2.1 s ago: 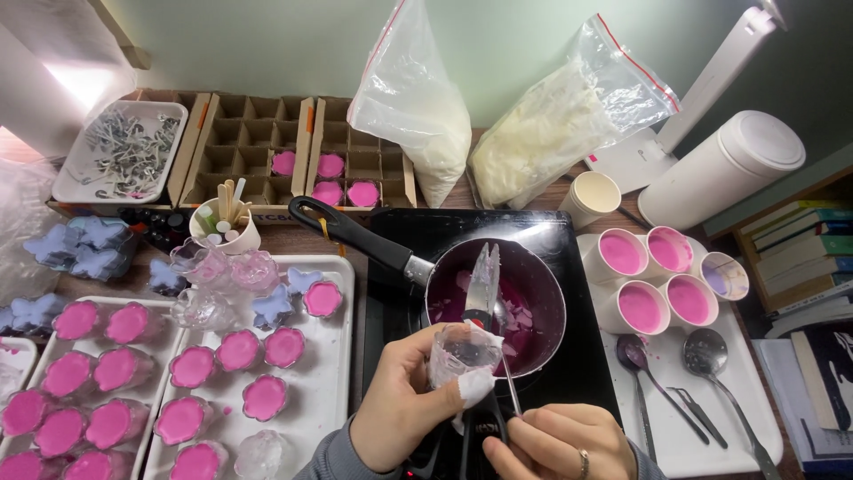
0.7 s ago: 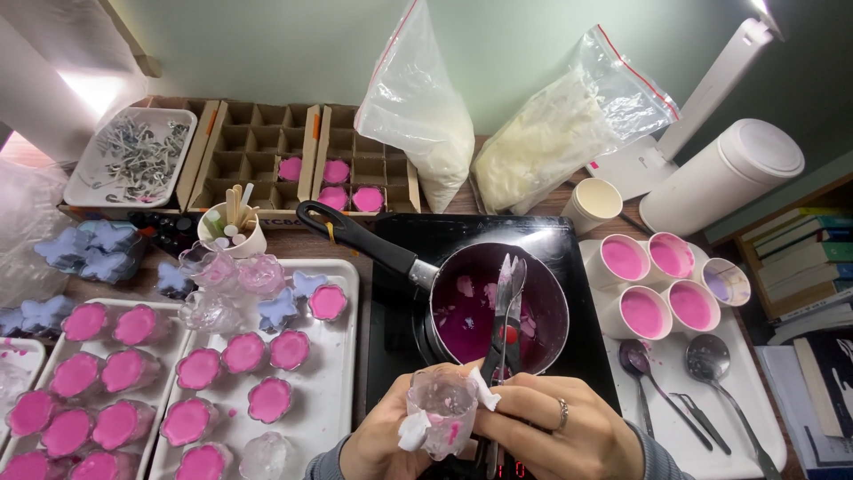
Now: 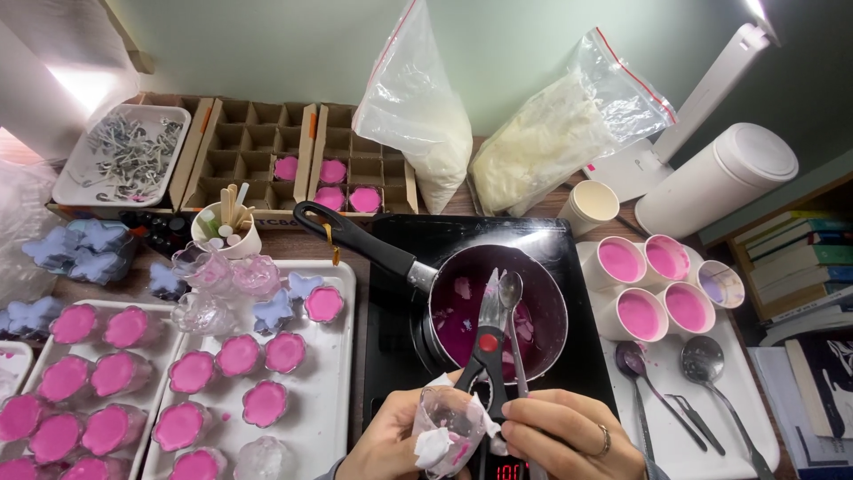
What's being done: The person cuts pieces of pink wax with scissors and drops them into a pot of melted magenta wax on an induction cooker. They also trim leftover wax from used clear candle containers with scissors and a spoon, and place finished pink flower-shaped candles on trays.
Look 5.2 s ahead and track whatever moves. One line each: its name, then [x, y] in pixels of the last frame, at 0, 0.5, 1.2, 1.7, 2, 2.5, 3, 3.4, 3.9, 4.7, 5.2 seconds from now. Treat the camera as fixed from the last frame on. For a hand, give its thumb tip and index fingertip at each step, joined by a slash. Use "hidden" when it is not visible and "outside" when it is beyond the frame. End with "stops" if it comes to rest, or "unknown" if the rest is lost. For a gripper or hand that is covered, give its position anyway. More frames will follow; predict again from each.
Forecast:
small long-handled metal spoon: [516, 352] [595, 340] [586, 329] [592, 328] [582, 355] [589, 339] [592, 329] [592, 333] [590, 359] [607, 349] [598, 356]
clear flower-shaped candle container: [449, 425] [444, 427] [447, 415] [448, 406] [450, 403] [448, 413] stops
left hand: [442, 443]/[468, 416] [452, 456]/[464, 422] [464, 449]/[469, 413] [469, 436]/[473, 407] [473, 438]/[477, 407] [471, 444]/[474, 415] stops
right hand: [497, 438]/[508, 425] [659, 390]/[643, 377] [652, 364]/[636, 354] [669, 364]/[650, 350] [676, 389]/[653, 377] [670, 377]/[650, 367] [664, 367]/[647, 355] [661, 369]/[643, 359] [679, 404]/[656, 386] [680, 378]/[663, 371] [681, 376]/[664, 373]

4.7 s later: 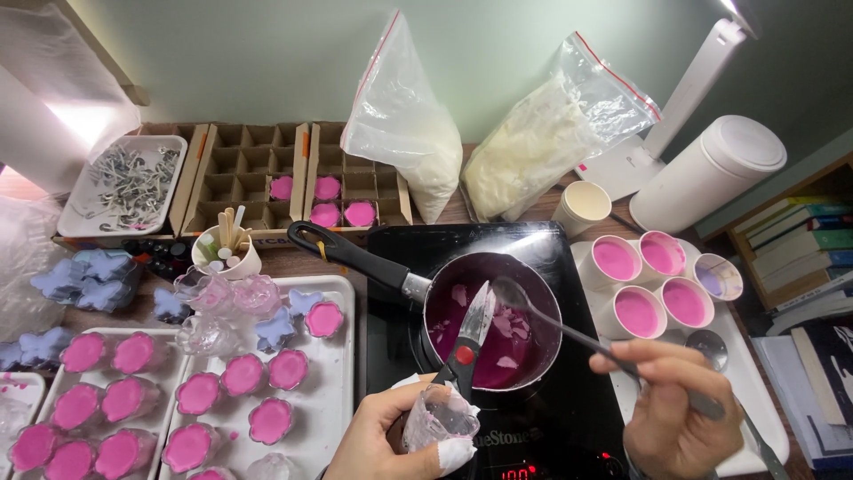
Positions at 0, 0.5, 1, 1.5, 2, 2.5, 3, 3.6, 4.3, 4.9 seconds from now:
black scissors with red pivot: [464, 356] [460, 354] [462, 358] [457, 351] [449, 347] [445, 347] [453, 349] [457, 349] [455, 354] [444, 351]
small long-handled metal spoon: [589, 344] [581, 352] [582, 326] [578, 353] [551, 343] [528, 329] [557, 349] [562, 385] [569, 339] [550, 352]
clear flower-shaped candle container: [439, 420] [436, 419] [438, 422] [432, 419] [425, 417] [421, 417] [428, 418] [434, 418] [431, 425] [419, 422]
left hand: [458, 453]/[463, 417] [456, 450]/[458, 413] [457, 457]/[459, 419] [449, 452]/[453, 408] [440, 453]/[443, 403] [433, 451]/[439, 401] [442, 454]/[448, 410] [448, 445]/[453, 410] [443, 455]/[450, 413] [430, 457]/[439, 407]
right hand: [661, 369]/[645, 363] [662, 367]/[645, 364] [643, 356]/[636, 344] [618, 378]/[613, 365] [576, 349]/[568, 342] [550, 343]/[541, 332] [607, 367]/[594, 359] [651, 448]/[636, 426] [603, 362]/[595, 350] [564, 364]/[561, 357]

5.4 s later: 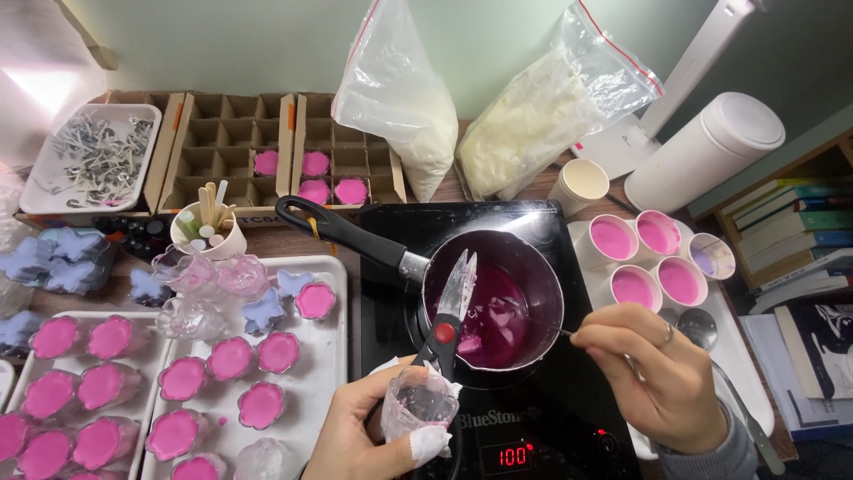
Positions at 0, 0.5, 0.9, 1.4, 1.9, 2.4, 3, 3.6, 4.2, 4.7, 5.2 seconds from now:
black scissors with red pivot: [443, 332] [443, 332] [442, 332] [443, 332] [445, 332] [443, 332] [447, 333] [472, 331] [496, 327] [506, 319] [554, 327]
small long-handled metal spoon: [562, 332] [527, 330] [525, 349] [529, 317] [544, 316] [526, 330] [509, 333] [517, 332] stops
clear flower-shaped candle container: [418, 404] [419, 404] [417, 404] [419, 404] [420, 404] [420, 404] [424, 402] [452, 402] [473, 426] [442, 423] [455, 353]
left hand: [430, 437]/[438, 388] [429, 438]/[438, 392] [427, 436]/[435, 390] [433, 436]/[439, 392] [432, 441]/[440, 391] [431, 440]/[438, 389] [438, 440]/[443, 390] [468, 440]/[472, 386] [486, 468]/[495, 405] [448, 422]/[473, 384] [493, 392]/[457, 327]
right hand: [584, 345]/[579, 338] [540, 346]/[536, 334] [541, 367]/[540, 355] [542, 333]/[538, 320] [559, 341]/[556, 326] [534, 363]/[528, 344] [519, 386]/[515, 362] [479, 456]/[484, 453] [492, 440]/[512, 427] [521, 429]/[529, 420] [618, 392]/[618, 361]

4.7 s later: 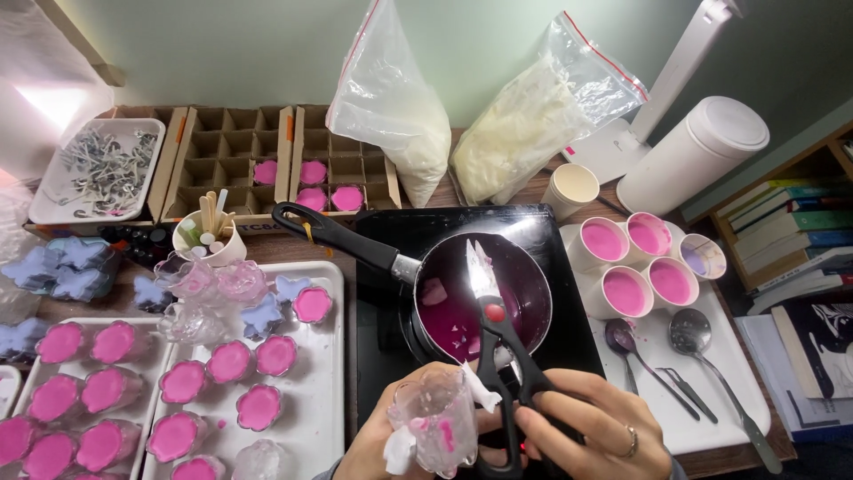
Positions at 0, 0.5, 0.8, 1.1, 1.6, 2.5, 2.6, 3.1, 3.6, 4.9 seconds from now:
black scissors with red pivot: [496, 315] [542, 322] [550, 323] [624, 305] [632, 330] [432, 293] [431, 294] [415, 300] [418, 302] [434, 310]
small long-handled metal spoon: [504, 325] [504, 325] [504, 325] [504, 325] [504, 325] [504, 325] [504, 318] [532, 284] [576, 295] [587, 313]
clear flower-shaped candle container: [436, 417] [447, 348] [461, 343] [472, 346] [475, 340] [438, 382] [429, 381] [408, 382] [411, 385] [426, 390]
left hand: [441, 414]/[466, 380] [483, 384]/[448, 323] [489, 374]/[448, 310] [497, 379]/[457, 313] [492, 373]/[458, 309] [464, 419]/[443, 347] [457, 421]/[436, 341] [438, 424]/[406, 337] [442, 427]/[394, 312] [457, 432]/[417, 329]
right hand: [511, 421]/[518, 411] [603, 382]/[603, 353] [614, 380]/[612, 355] [773, 394]/[749, 360] [768, 415]/[743, 389] [548, 402]/[533, 364] [526, 403]/[510, 368] [568, 282]/[559, 273] [642, 306]/[628, 296] [677, 323]/[662, 334]

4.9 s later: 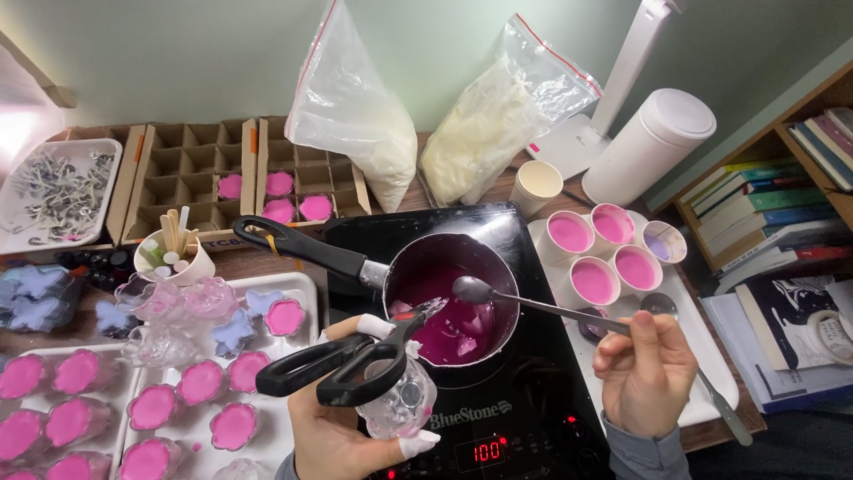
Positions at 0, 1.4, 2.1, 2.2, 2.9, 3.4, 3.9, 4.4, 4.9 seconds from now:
black scissors with red pivot: [403, 319] [422, 321] [481, 347] [497, 354] [557, 353] [570, 338] [462, 282] [509, 292] [612, 330]
small long-handled metal spoon: [557, 311] [606, 359] [605, 354] [605, 358] [592, 372] stops
clear flower-shaped candle container: [399, 400] [430, 406] [488, 444] [505, 447] [564, 444] [583, 443] [518, 407] [449, 368] [444, 355]
left hand: [430, 440]/[387, 338] [465, 433]/[411, 339] [470, 403]/[466, 372] [493, 409]/[489, 385] [558, 457]/[548, 409] [585, 457]/[579, 394] [462, 370]/[475, 333] [451, 372]/[443, 338] [463, 376]/[433, 309]
right hand: [644, 315]/[631, 327] [659, 405]/[653, 400] [631, 404]/[641, 400] [625, 405]/[637, 403] [613, 405]/[617, 399] outside/[669, 439] [509, 386]/[497, 294] [574, 378]/[560, 286] [662, 407]/[640, 347]

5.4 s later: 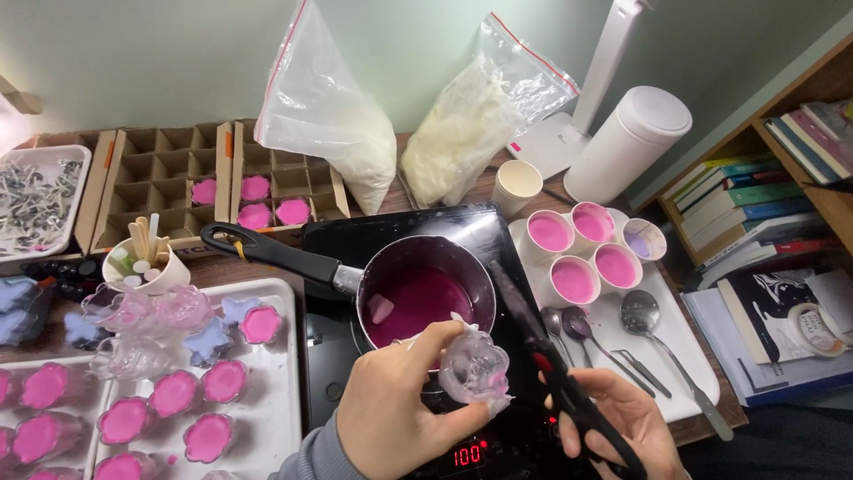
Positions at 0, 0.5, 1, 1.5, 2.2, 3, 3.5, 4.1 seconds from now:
black scissors with red pivot: [542, 363] [475, 388] [339, 432] [343, 395] [364, 387] [374, 383] stops
clear flower-shaped candle container: [472, 367] [311, 423] [244, 450] [253, 457] [263, 432] [248, 417] [260, 410] hidden
left hand: [494, 402]/[464, 325] [341, 438]/[299, 384] [277, 472]/[216, 425] [272, 479]/[235, 431] [265, 462]/[254, 401] [295, 453]/[293, 422] [295, 451]/[302, 417] [293, 431]/[299, 427]
right hand: [593, 428]/[567, 372] [489, 453]/[463, 399] [373, 476]/[351, 436] [373, 461]/[357, 399] [386, 449]/[374, 398] [392, 446]/[382, 395] stops

